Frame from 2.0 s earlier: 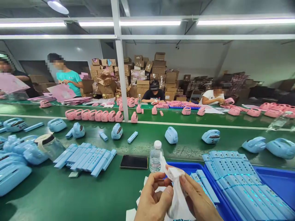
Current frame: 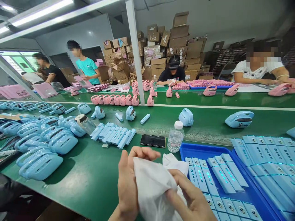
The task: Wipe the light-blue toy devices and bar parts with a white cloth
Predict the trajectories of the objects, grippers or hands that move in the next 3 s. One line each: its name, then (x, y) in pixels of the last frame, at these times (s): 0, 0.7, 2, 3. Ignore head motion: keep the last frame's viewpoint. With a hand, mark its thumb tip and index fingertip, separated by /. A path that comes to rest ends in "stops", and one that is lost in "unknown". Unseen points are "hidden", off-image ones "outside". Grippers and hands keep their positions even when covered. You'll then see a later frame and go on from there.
white wiping cloth: (152, 189) (174, 182) (148, 169) (153, 167)
clear plastic bottle with white cap: (176, 138) (176, 138) (171, 151) (177, 140)
left hand: (125, 151)/(141, 157) (174, 188)/(177, 175) (152, 170)/(147, 153) (155, 171)/(152, 152)
right hand: (164, 188)/(164, 192) (179, 165)/(174, 161) (173, 154)/(161, 139) (170, 145)/(175, 127)

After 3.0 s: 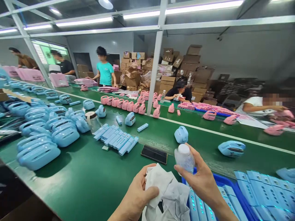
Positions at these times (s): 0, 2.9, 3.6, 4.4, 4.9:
white wiping cloth: (158, 183) (252, 205) outside outside (213, 212)
light-blue toy device: (231, 149) hidden (194, 204) (189, 207) (188, 200)
right hand: (178, 164)/(184, 145) (248, 196)/(241, 196) outside/(199, 186) outside/(194, 189) outside/(213, 196)

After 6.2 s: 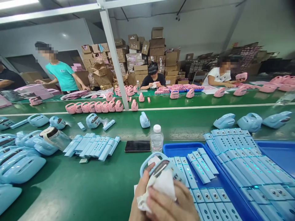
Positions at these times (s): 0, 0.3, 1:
white wiping cloth: (159, 187) (167, 190) (176, 179)
light-blue toy device: (161, 170) (145, 171) (153, 182)
left hand: (147, 167)/(155, 164) (135, 161)/(147, 161) (140, 166)/(148, 165)
right hand: (154, 203)/(148, 199) (171, 183)/(169, 177) (177, 187)/(171, 179)

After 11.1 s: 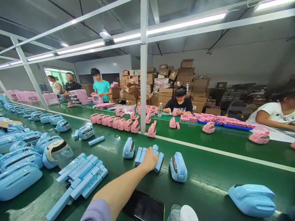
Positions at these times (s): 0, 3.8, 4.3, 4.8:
handful of light-blue bar parts: (148, 158) (139, 153) stops
pile of light-blue bar parts: (82, 177) (82, 177) (82, 177) (89, 172)
left hand: (157, 155)/(154, 151) (146, 155)/(142, 150) (86, 161)/(85, 159) (66, 170)/(68, 170)

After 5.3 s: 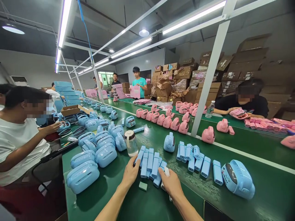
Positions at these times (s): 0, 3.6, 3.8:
pile of light-blue bar parts: (150, 164) outside outside

